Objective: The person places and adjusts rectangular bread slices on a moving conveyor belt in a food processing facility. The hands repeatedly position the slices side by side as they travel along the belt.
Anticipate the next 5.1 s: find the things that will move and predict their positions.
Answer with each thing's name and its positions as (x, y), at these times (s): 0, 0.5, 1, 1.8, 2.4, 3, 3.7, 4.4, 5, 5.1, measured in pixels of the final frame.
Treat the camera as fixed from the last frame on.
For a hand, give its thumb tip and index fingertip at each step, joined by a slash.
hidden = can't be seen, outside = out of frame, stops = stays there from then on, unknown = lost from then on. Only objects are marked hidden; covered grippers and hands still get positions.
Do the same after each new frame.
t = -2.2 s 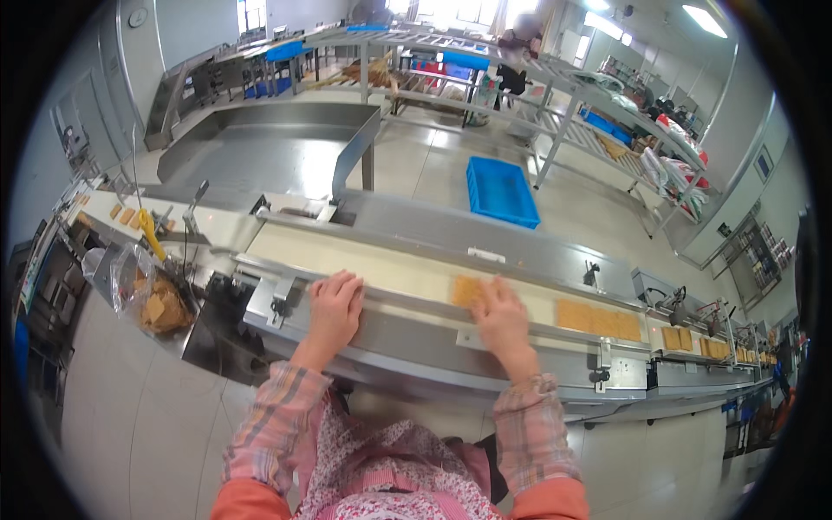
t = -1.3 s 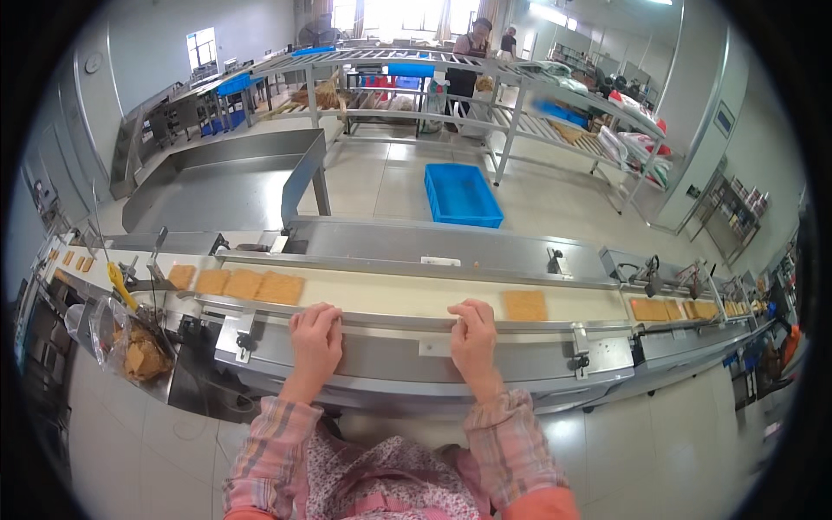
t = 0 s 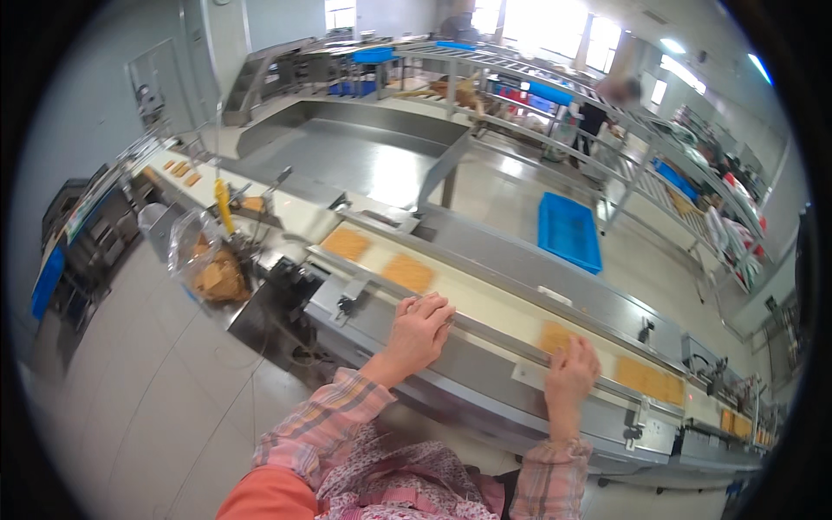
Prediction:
rectangular golden bread slice: hidden hidden hidden (398, 270) (499, 309) (546, 329) (546, 329) hidden hidden hidden
left hand: (445, 326)/(452, 311) (443, 327)/(449, 311) (435, 329)/(445, 313) (416, 289)/(417, 275) (471, 320)/(472, 303) (459, 318)/(462, 307) (373, 297)/(379, 285) (477, 328)/(476, 306) (437, 329)/(444, 314) (424, 315)/(430, 300)
right hand: (559, 350)/(572, 336) (466, 316)/(472, 295) (528, 335)/(539, 318) (526, 336)/(536, 320) (542, 335)/(553, 316) (562, 352)/(562, 340) (553, 357)/(553, 343) (523, 337)/(529, 319) (557, 347)/(566, 330) (522, 337)/(528, 319)

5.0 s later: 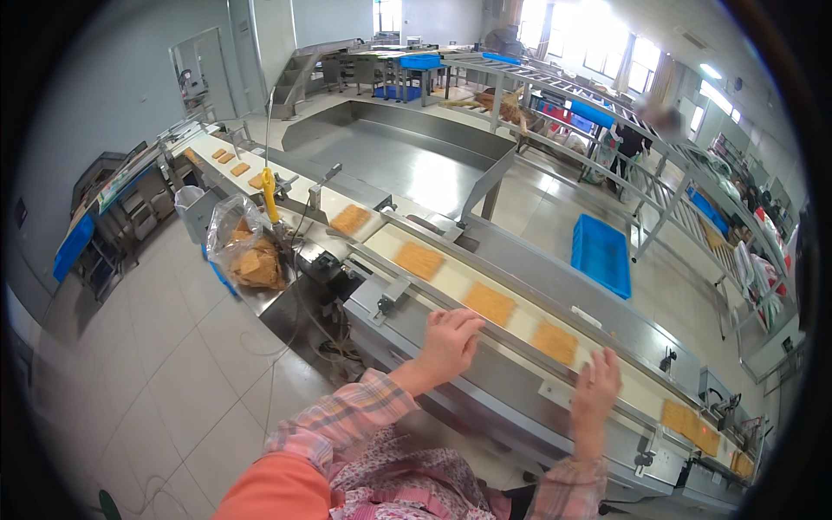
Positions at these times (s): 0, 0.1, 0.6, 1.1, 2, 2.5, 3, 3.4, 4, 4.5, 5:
rectangular golden bread slice: (350, 220) (350, 220) (519, 310) (568, 350) hidden hidden hidden hidden hidden hidden hidden
rectangular golden bread slice: hidden hidden hidden hidden (525, 330) (617, 362) (725, 384) (725, 384) hidden hidden hidden
left hand: (473, 338)/(482, 324) (462, 323)/(470, 309) (520, 323)/(511, 289) (506, 360)/(513, 344) (465, 325)/(468, 313) (479, 350)/(489, 336) (469, 341)/(480, 326) (467, 340)/(477, 333) (453, 321)/(463, 312) (510, 337)/(508, 322) (482, 348)/(488, 340)
right hand: (585, 369)/(595, 354) (553, 356)/(562, 338) (535, 331)/(546, 322) (579, 348)/(578, 334) (560, 366)/(573, 352) (566, 369)/(577, 356) (592, 386)/(593, 379) (597, 393)/(594, 380) (485, 315)/(489, 299) (559, 359)/(575, 344) (566, 361)/(580, 350)

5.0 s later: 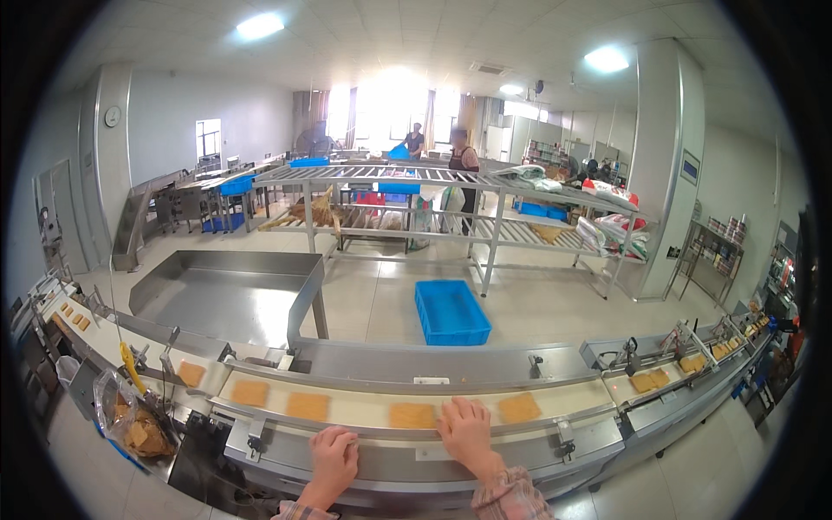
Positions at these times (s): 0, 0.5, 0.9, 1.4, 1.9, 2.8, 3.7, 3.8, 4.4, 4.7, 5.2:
rectangular golden bread slice: hidden hidden hidden hidden hidden hidden (518, 377) (431, 387) (479, 403) (535, 400) hidden
left hand: (356, 445)/(356, 437) (351, 443)/(348, 445) (360, 440)/(358, 438) (360, 442)/(357, 441) (378, 450)/(373, 448) (404, 444)/(403, 432) (381, 428)/(376, 415) (394, 433)/(390, 419) (348, 432)/(346, 426) (357, 438)/(352, 437) (301, 398)/(292, 384)
right hand: (438, 420)/(445, 405) (453, 417)/(458, 400) (458, 417)/(467, 397) (462, 421)/(463, 410) (424, 420)/(417, 408) (437, 424)/(443, 407) (506, 388)/(517, 366) (435, 403)/(435, 376) (480, 424)/(476, 419) (488, 425)/(484, 421) (478, 433)/(473, 427)

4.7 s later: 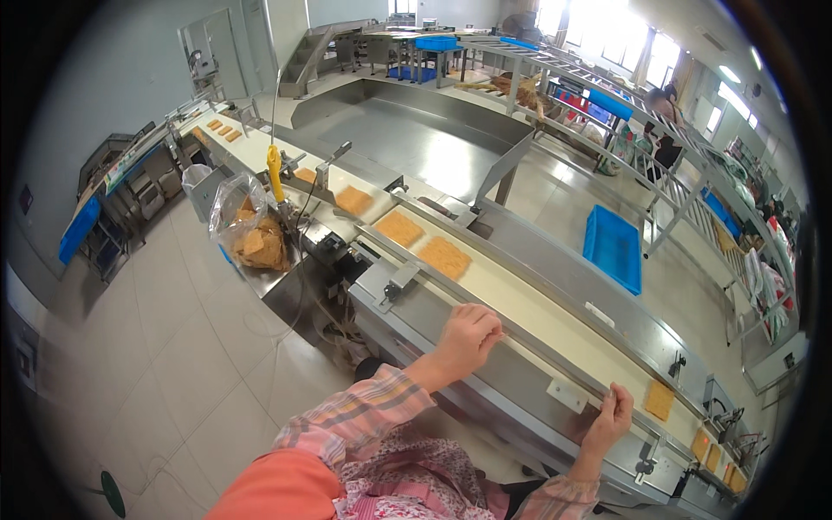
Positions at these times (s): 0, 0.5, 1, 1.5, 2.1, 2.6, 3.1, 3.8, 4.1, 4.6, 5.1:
left hand: (498, 335)/(495, 331) (458, 263)/(455, 244) (512, 332)/(516, 313) (505, 354)/(517, 340) (503, 353)/(515, 343) (481, 327)/(489, 321) (458, 289)/(466, 275) (496, 313)/(500, 298) (497, 320)/(502, 303) (492, 318)/(498, 306) (481, 312)/(488, 305)
right hand: (609, 394)/(610, 387) (600, 397)/(602, 388) (583, 360)/(598, 353) (599, 365)/(608, 358) (576, 368)/(580, 356) (570, 347)/(581, 335) (556, 354)/(563, 339) (536, 329)/(555, 313) (559, 337)/(572, 325) (589, 384)/(592, 375) (580, 387)/(582, 380)

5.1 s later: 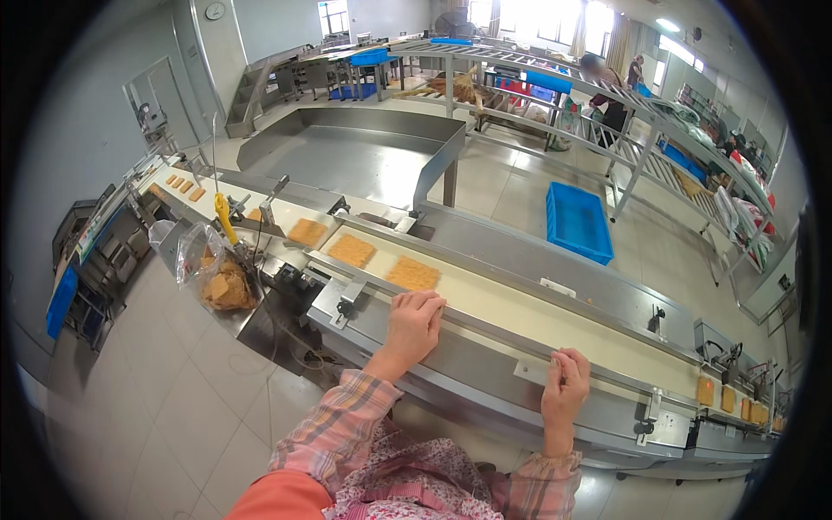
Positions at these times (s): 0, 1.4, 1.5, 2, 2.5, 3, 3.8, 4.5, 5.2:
rectangular golden bread slice: hidden (259, 237) (259, 237) (429, 285) (576, 338) (697, 386) hidden hidden hidden
left hand: (437, 311)/(442, 302) (444, 313)/(449, 306) (438, 311)/(444, 303) (427, 290)/(428, 275) (471, 323)/(475, 312) (463, 325)/(469, 317) (457, 323)/(464, 317) (459, 327)/(465, 318) (424, 289)/(422, 272)
right hand: (554, 363)/(554, 356) (565, 348)/(566, 341) (563, 350)/(564, 343) (542, 337)/(554, 322) (559, 336)/(573, 322) (531, 344)/(538, 325) (513, 327)/(529, 312) (540, 345)/(542, 336) (541, 349)/(544, 334)

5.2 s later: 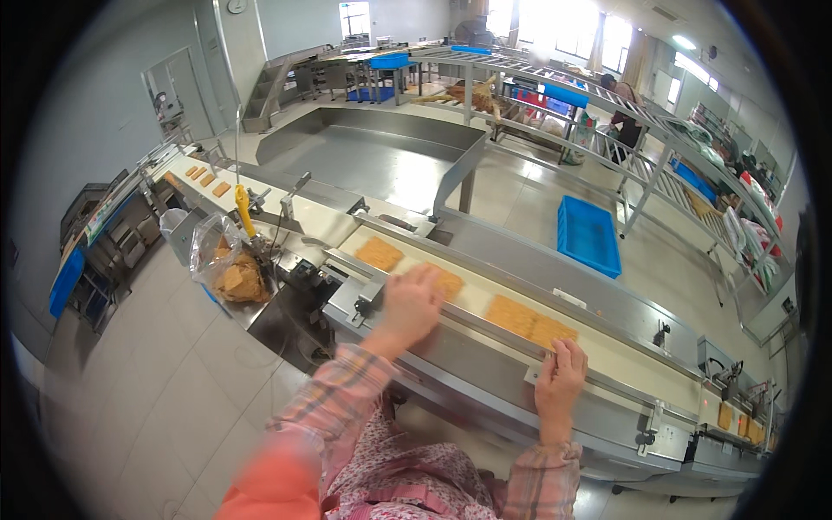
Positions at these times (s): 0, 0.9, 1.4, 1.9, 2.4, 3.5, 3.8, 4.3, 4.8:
left hand: (439, 292)/(438, 275) (493, 331)/(498, 317) (486, 326)/(492, 316) (444, 297)/(444, 282) (484, 330)/(487, 317) (437, 393)/(449, 394) (385, 358)/(381, 378) (253, 372)/(251, 368) (431, 286)/(432, 273)
right hand: (550, 356)/(554, 342) (544, 340)/(556, 326) (553, 351)/(560, 336) (505, 331)/(519, 312) (532, 335)/(547, 320) (439, 397)/(433, 396) (498, 340)/(499, 324) (599, 361)/(608, 351) (556, 373)/(559, 356)

